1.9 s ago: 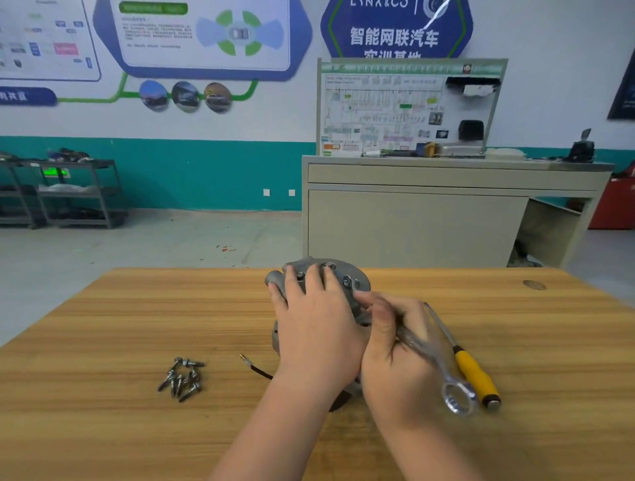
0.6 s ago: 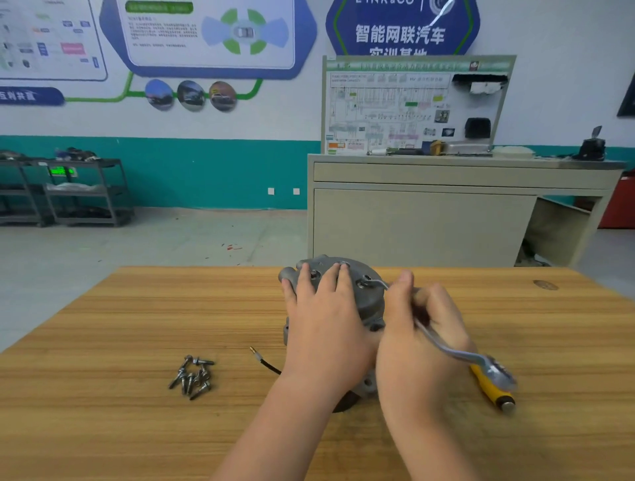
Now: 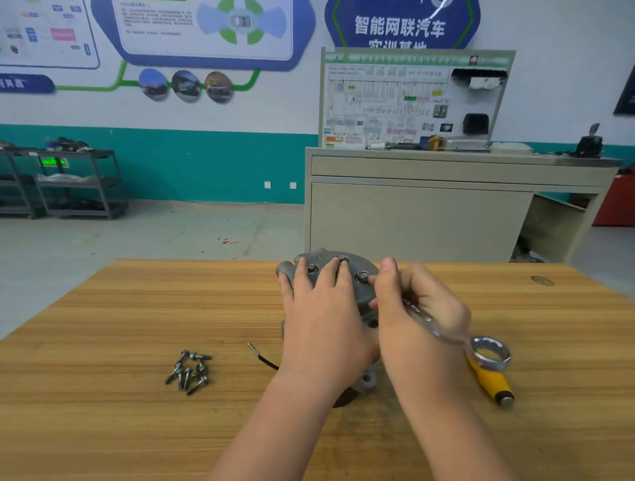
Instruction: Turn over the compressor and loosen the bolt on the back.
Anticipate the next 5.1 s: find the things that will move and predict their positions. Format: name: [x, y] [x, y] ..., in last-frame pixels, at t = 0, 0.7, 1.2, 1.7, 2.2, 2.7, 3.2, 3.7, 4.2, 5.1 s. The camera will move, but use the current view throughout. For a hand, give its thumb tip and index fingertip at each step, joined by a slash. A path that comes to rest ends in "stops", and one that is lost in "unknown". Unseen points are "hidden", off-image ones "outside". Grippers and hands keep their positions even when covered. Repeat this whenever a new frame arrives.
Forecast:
grey metal compressor: [332, 319] [346, 321] [343, 316] [339, 312] [337, 315] [338, 316] [338, 318] [339, 319] [336, 322] hidden
silver offset ring wrench: hidden [407, 255] [309, 245] [456, 294] [430, 240] [431, 331] [426, 256] [474, 284] [463, 331] hidden
left hand: [379, 305]/[343, 250] [358, 326]/[348, 275] [345, 305]/[298, 254] [373, 348]/[309, 269] [355, 348]/[302, 267] [376, 354]/[304, 274] [353, 362]/[310, 274] [362, 361]/[311, 272] [360, 366]/[308, 277] unknown

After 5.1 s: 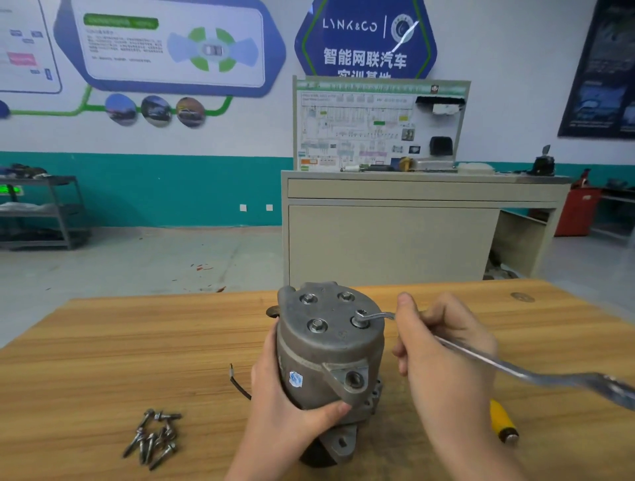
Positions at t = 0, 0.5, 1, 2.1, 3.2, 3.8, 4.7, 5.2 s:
silver offset ring wrench: hidden hidden hidden [474, 307] [356, 273] [472, 304] [472, 372] [401, 245]

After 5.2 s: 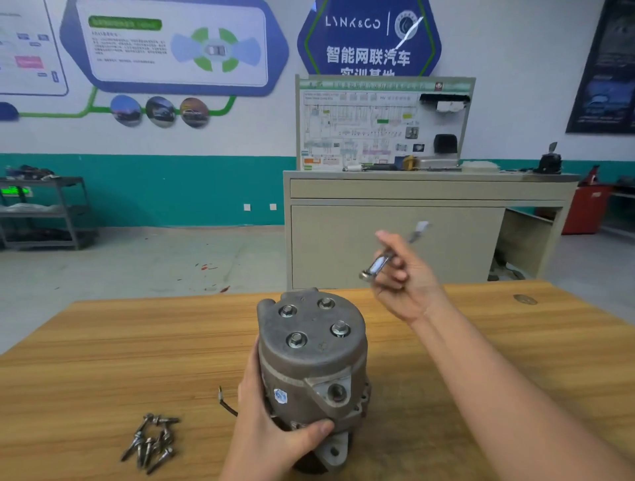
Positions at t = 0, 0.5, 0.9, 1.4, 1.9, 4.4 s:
grey metal compressor: [314, 375] [316, 377] [316, 376] [319, 374] [317, 376] [336, 371]
silver offset ring wrench: [395, 252] [460, 340] [454, 394] [361, 247] [474, 337] [421, 402]
left hand: [346, 443]/[277, 334] [353, 440]/[271, 334] [353, 443]/[270, 336] [355, 446]/[274, 336] [351, 442]/[270, 335] [372, 335]/[296, 293]
right hand: [373, 236]/[394, 253] [383, 295]/[413, 332] [362, 331]/[403, 364] [341, 236]/[350, 252] [404, 290]/[429, 339] [364, 339]/[400, 373]

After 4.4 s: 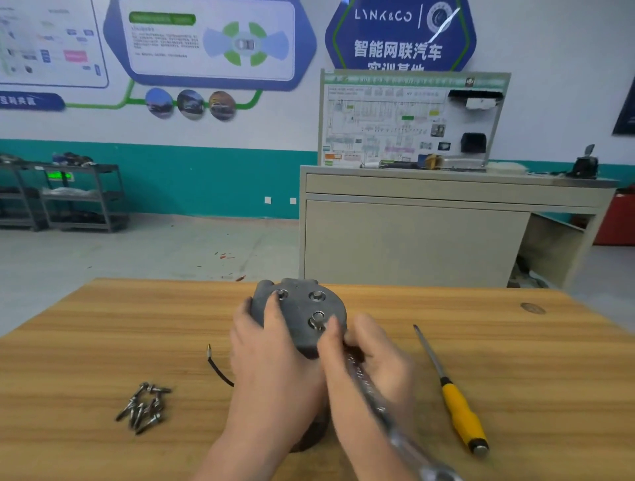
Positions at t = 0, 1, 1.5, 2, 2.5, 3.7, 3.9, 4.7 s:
silver offset ring wrench: [367, 389] [381, 375] [372, 267] [410, 345] [375, 285] [398, 262] [424, 310] [364, 274]
left hand: [333, 323]/[273, 281] [338, 331]/[261, 270] [338, 348]/[270, 269] [345, 349]/[274, 271] [338, 353]/[277, 270] [338, 351]/[278, 274] [339, 351]/[277, 275] [341, 354]/[284, 276]
right hand: [323, 326]/[352, 360] [326, 312]/[361, 353] [351, 246]/[352, 266] [340, 297]/[351, 343] [345, 269]/[352, 291] [365, 237]/[369, 260] [362, 267]/[372, 311] [338, 261]/[341, 283]

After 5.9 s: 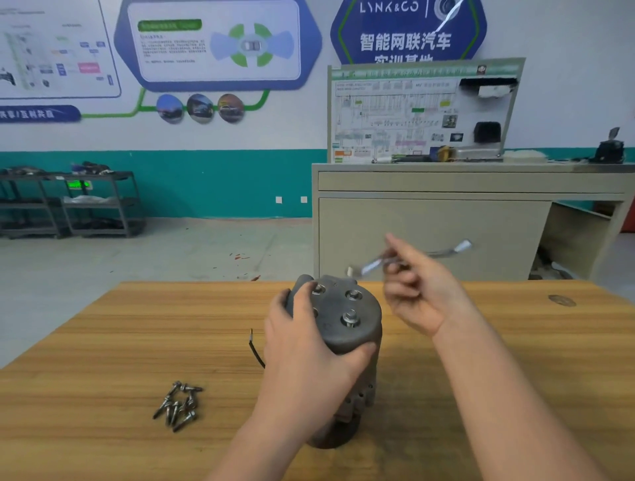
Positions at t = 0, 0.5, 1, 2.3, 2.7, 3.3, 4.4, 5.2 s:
silver offset ring wrench: [411, 258] [465, 329] [427, 295] [466, 284] [416, 325] [401, 341] [392, 345] [387, 346]
left hand: [378, 347]/[318, 275] [380, 344]/[323, 292] [377, 350]/[328, 293] [375, 347]/[310, 280] [382, 342]/[316, 275] [379, 346]/[318, 276] [383, 349]/[324, 280] [380, 351]/[325, 282]
right hand: [386, 237]/[390, 256] [397, 278]/[400, 329] [377, 267]/[392, 290] [426, 242]/[403, 262] [341, 317]/[369, 316] [339, 319]/[379, 308] [339, 312]/[380, 313] [340, 313]/[385, 314]

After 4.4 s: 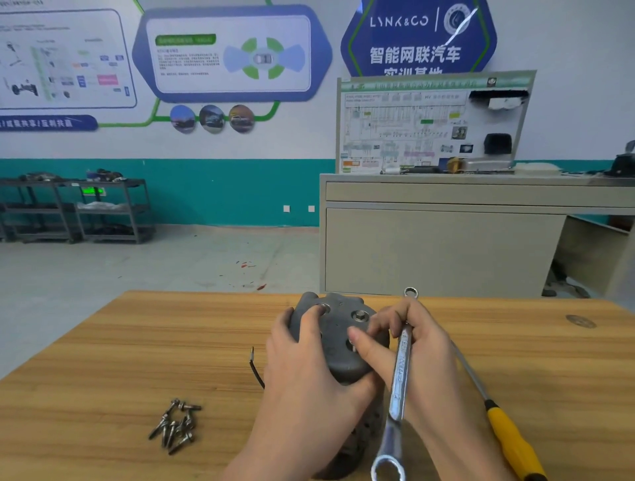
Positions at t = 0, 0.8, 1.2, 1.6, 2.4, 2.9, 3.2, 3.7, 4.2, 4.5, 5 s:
silver offset ring wrench: [401, 375] [396, 376] [394, 376] [408, 384] [391, 377] [403, 381] [401, 378] [424, 381] [426, 381] [412, 390] [428, 403]
silver hex bolt: [353, 343] [354, 342] [354, 342] [355, 340] [356, 336] [356, 336] [355, 340] [356, 337] [358, 338] [357, 324] [153, 386]
left hand: [391, 380]/[329, 301] [387, 382]/[330, 302] [388, 377]/[331, 302] [388, 378]/[328, 301] [385, 375]/[328, 301] [385, 379]/[326, 301] [387, 377]/[328, 301] [392, 380]/[329, 300] [393, 370]/[377, 326] [371, 325]/[365, 320] [159, 377]/[151, 384]
right hand: [344, 336]/[388, 339] [345, 337]/[394, 341] [353, 340]/[394, 340] [357, 338]/[390, 338] [352, 341]/[388, 341] [349, 343]/[394, 338] [352, 338]/[391, 336] [353, 331]/[393, 332] [364, 329]/[401, 332] [379, 311]/[392, 339] [405, 315]/[363, 333]

